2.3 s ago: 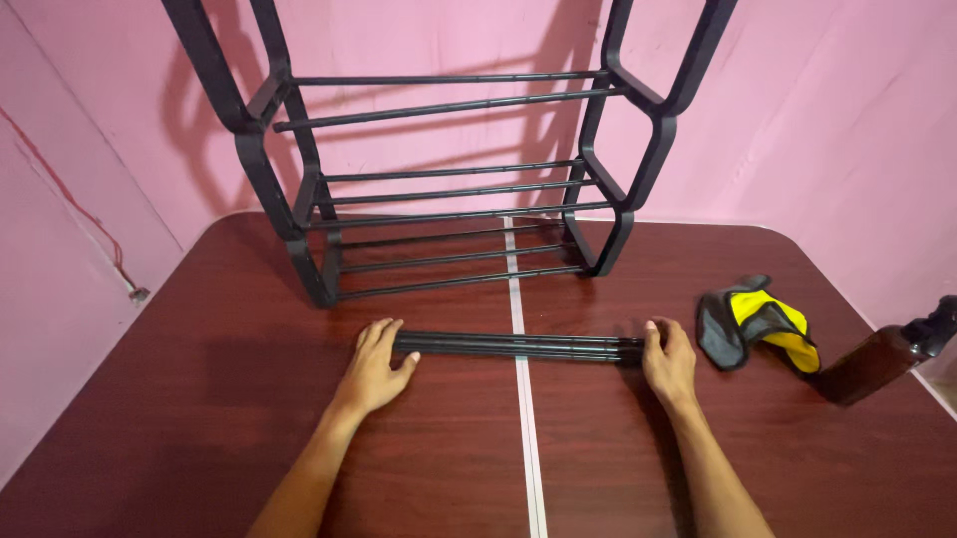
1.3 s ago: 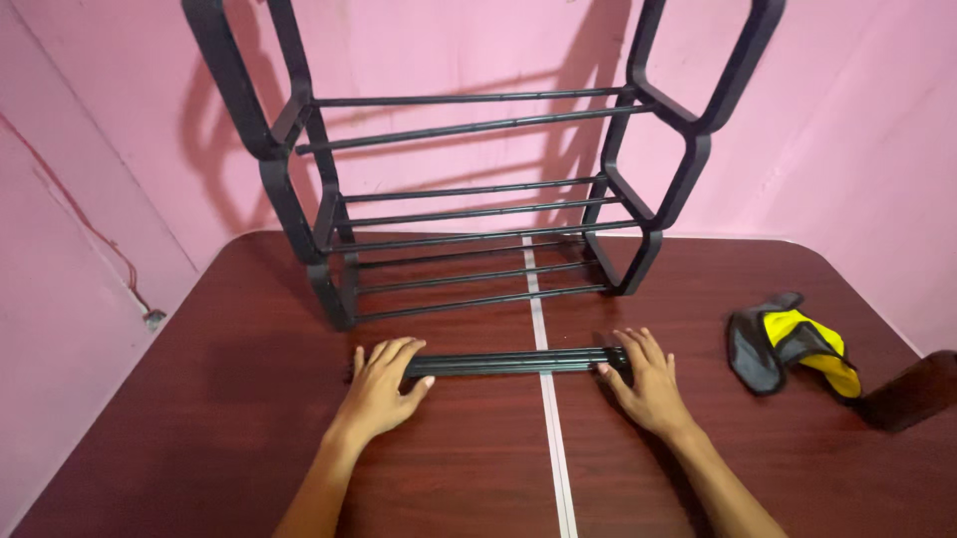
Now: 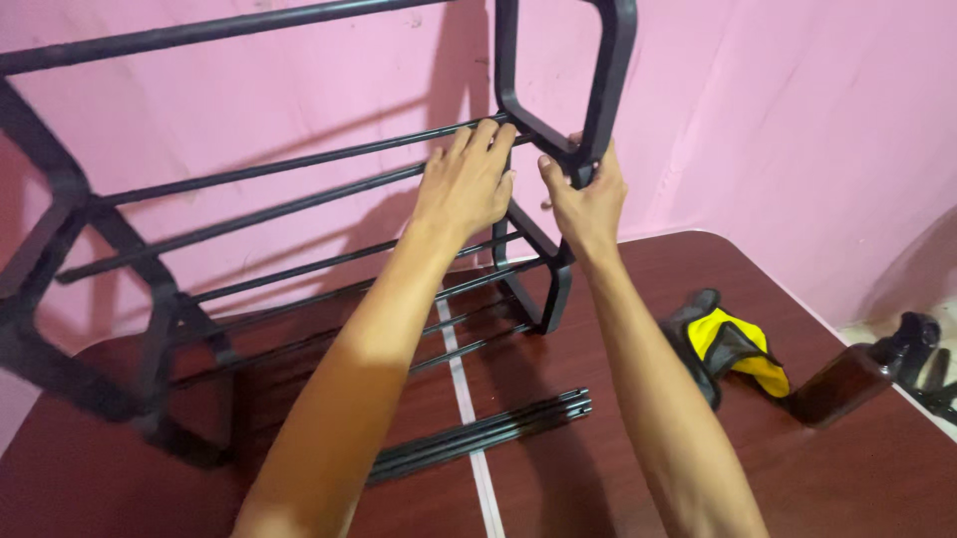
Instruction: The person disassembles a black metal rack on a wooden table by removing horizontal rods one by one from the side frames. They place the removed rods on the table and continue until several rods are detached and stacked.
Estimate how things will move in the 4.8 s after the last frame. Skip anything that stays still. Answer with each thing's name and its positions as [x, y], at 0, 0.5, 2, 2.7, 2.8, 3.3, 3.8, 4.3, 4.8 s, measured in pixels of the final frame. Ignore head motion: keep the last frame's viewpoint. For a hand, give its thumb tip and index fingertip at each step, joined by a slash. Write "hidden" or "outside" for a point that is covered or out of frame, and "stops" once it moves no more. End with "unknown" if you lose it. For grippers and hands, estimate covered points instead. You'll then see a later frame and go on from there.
black rack side frame: [550, 149] [536, 140] [564, 140] [543, 135] [546, 136] [542, 133] [528, 125] [533, 133] [531, 133]
black rack side frame: [52, 262] [52, 262] [52, 262] [58, 326] [66, 326] [56, 322] [70, 341] [50, 326] hidden
black metal rod: [224, 27] [224, 27] [224, 27] [265, 77] [274, 75] [269, 83] [296, 102] [288, 97] [304, 140]
black metal rod: [292, 208] [288, 207] [280, 225] [319, 263] [323, 263] [330, 266] [352, 287] [342, 288] [343, 296]
black metal rod: [299, 161] [299, 161] [299, 161] [275, 212] [281, 212] [280, 217] [294, 230] [284, 228] [287, 238]
left hand: [506, 180]/[503, 128] [487, 153]/[517, 120] [500, 151]/[499, 145] [499, 156]/[500, 152] [498, 155]/[500, 152] [498, 157]/[501, 148] [505, 155]/[504, 150] [504, 155]/[500, 150] [500, 163]/[499, 164]
right hand: [543, 157]/[569, 141] [541, 151]/[562, 142] [547, 142]/[553, 147] [538, 135]/[543, 132] [539, 132]/[542, 136] [535, 132]/[536, 134] [519, 131]/[532, 137] [535, 140]/[539, 141] [527, 138]/[532, 142]

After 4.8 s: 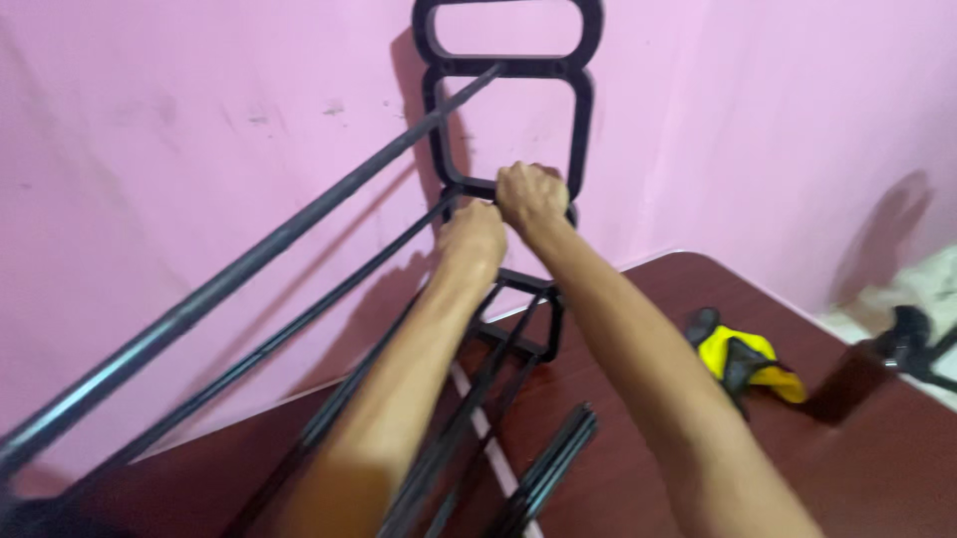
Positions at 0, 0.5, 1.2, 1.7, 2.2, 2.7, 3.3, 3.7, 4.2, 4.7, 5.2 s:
black rack side frame: [508, 187] [505, 189] [507, 184] [494, 192] [508, 195] [497, 192] [492, 193] [492, 196] [503, 197] [489, 196] [503, 201]
black metal rod: hidden hidden hidden hidden hidden hidden hidden [440, 424] [439, 455] [444, 461] [504, 473]
black metal rod: [284, 239] [293, 243] [254, 210] [208, 232] [256, 264] [251, 264] [223, 258] [280, 232] stops
black metal rod: [277, 341] [279, 343] [273, 342] [254, 345] [281, 372] [271, 374] [258, 387] [314, 384] stops
left hand: [485, 224]/[484, 224] [488, 222]/[490, 228] [485, 202]/[464, 204] [417, 223]/[408, 211] [424, 225]/[424, 217] [423, 222]/[413, 222] [422, 221]/[410, 218] [453, 214]/[431, 183] [521, 328]/[503, 322] [535, 342]/[523, 340] [594, 367]/[580, 346]
right hand: [507, 195]/[512, 197] [514, 183]/[514, 192] [511, 195]/[509, 191] [455, 203]/[468, 180] [458, 205]/[468, 184] [442, 204]/[453, 185] [451, 207]/[433, 161] [553, 282]/[565, 255] [525, 303]/[551, 282] [534, 284]/[551, 273] [542, 288]/[555, 275]

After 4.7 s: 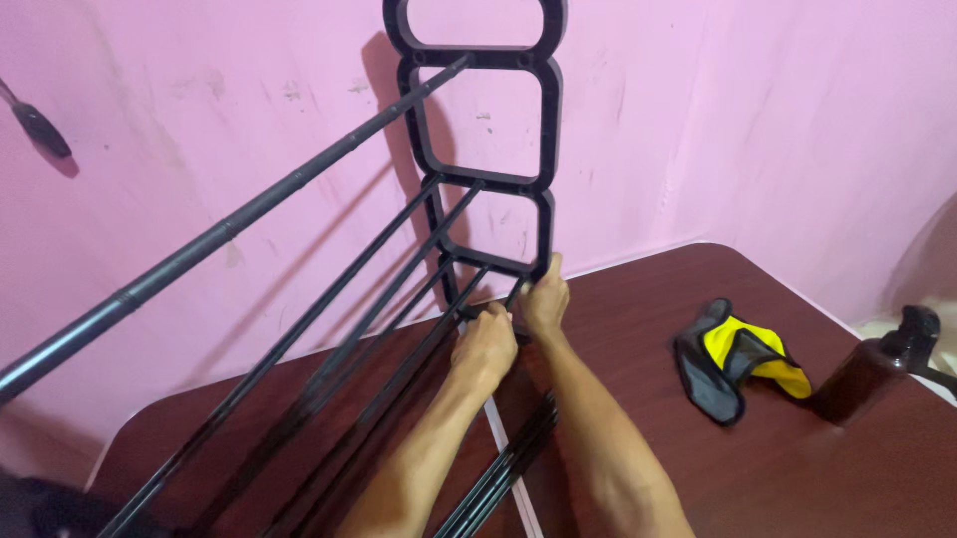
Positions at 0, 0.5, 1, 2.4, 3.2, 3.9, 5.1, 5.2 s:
black rack side frame: [486, 181] [498, 187] [496, 179] [473, 233] stops
bundle of black rods: [493, 481] [493, 481] [493, 481] [493, 481] outside outside outside outside
black metal rod: [426, 433] [480, 449] [455, 428] [479, 532] [459, 520] outside outside [512, 536]
left hand: [523, 327]/[513, 325] [578, 355]/[568, 333] [562, 367]/[561, 343] [583, 518]/[562, 460] [446, 533]/[404, 493] outside/[449, 526] outside/[489, 525] outside/[468, 514]
right hand: [533, 271]/[550, 260] [540, 275]/[554, 262] [527, 285]/[548, 269] [639, 449]/[621, 423] [596, 486]/[583, 471] [647, 469]/[639, 455] [570, 529]/[557, 478] [570, 518]/[564, 472]

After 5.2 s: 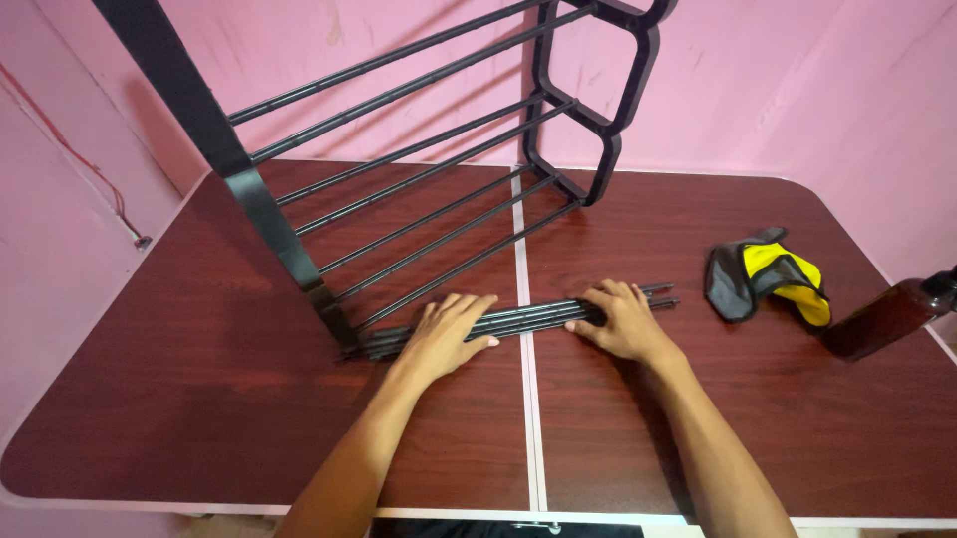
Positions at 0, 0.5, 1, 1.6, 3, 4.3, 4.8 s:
black rack side frame: [227, 161] [227, 161] [227, 161] [227, 161] [227, 161] [137, 40] [125, 40]
bundle of black rods: [516, 321] [526, 315] [537, 309] [534, 310] [546, 319] stops
black metal rod: [434, 169] [434, 169] [434, 169] [434, 169] [434, 169] [447, 154] [425, 194]
left hand: [494, 345]/[491, 298] [468, 342]/[449, 292] [458, 341]/[438, 289] [453, 354]/[427, 291] [215, 168]/[127, 124] [195, 172]/[188, 134] [211, 229]/[174, 176]
right hand: [570, 330]/[577, 301] [621, 300]/[632, 271] [646, 283]/[671, 259] [639, 283]/[670, 264] [595, 165]/[641, 147] [253, 174]/[256, 163] [233, 237]/[248, 230]

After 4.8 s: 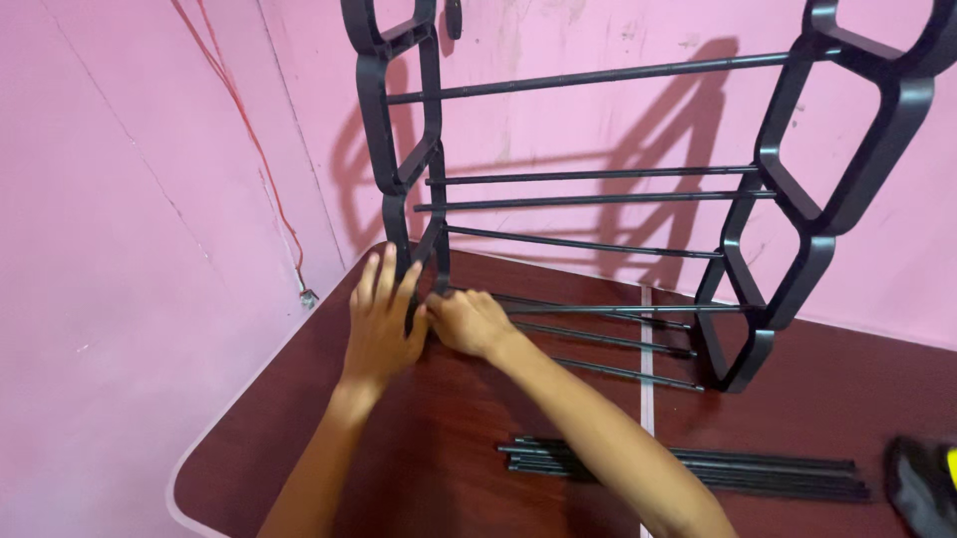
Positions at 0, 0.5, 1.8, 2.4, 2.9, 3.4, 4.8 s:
black rack side frame: [411, 167] [422, 164] [422, 164] [422, 164] [422, 164] [420, 158] [411, 143]
black metal rod: [591, 309] [600, 357] [709, 450] [686, 411] stops
left hand: [421, 307]/[413, 264] [436, 410]/[429, 395] [541, 421]/[538, 411] [478, 318]/[466, 277] [438, 266]/[435, 226] stops
right hand: [428, 313]/[438, 309] [448, 407]/[450, 400] [628, 442]/[621, 421] [542, 380]/[548, 350] [498, 276]/[504, 253] [454, 228]/[449, 215] [469, 273]/[457, 258]

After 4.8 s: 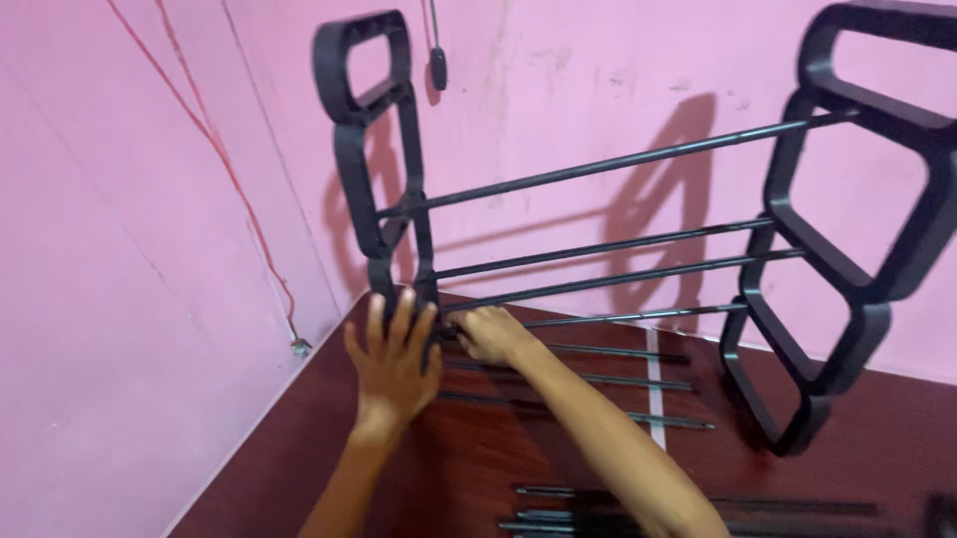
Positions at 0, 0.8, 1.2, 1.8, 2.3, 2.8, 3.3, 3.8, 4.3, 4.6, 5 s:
black rack side frame: [819, 254] [819, 254] [819, 254] [920, 269] [911, 277] [919, 271] [939, 281] [914, 268] [919, 272] [927, 266] [912, 266]
black rack side frame: [392, 224] [436, 227] stops
black metal rod: [598, 318] [645, 338] [671, 377] [766, 419] [766, 419] [766, 419] [766, 419] hidden hidden hidden hidden
black metal rod: [613, 164] [613, 164] [613, 164] [613, 164] [613, 164] [613, 164] [629, 307] [645, 312] [647, 320] [644, 326] [688, 350]
left hand: [434, 346]/[428, 305] [523, 360]/[512, 302] [533, 375]/[530, 358] [535, 397]/[534, 377] [552, 449]/[545, 420] [726, 498]/[721, 446] [898, 198]/[878, 174] [882, 187]/[892, 172] [893, 187]/[899, 175] [870, 198]/[903, 166] [904, 201]/[898, 190]
right hand: [463, 338]/[450, 322] [529, 362]/[512, 344] [562, 426]/[549, 404] [888, 433]/outside [886, 439]/outside outside outside [932, 184]/outside [952, 194]/outside [915, 217]/[931, 169] outside

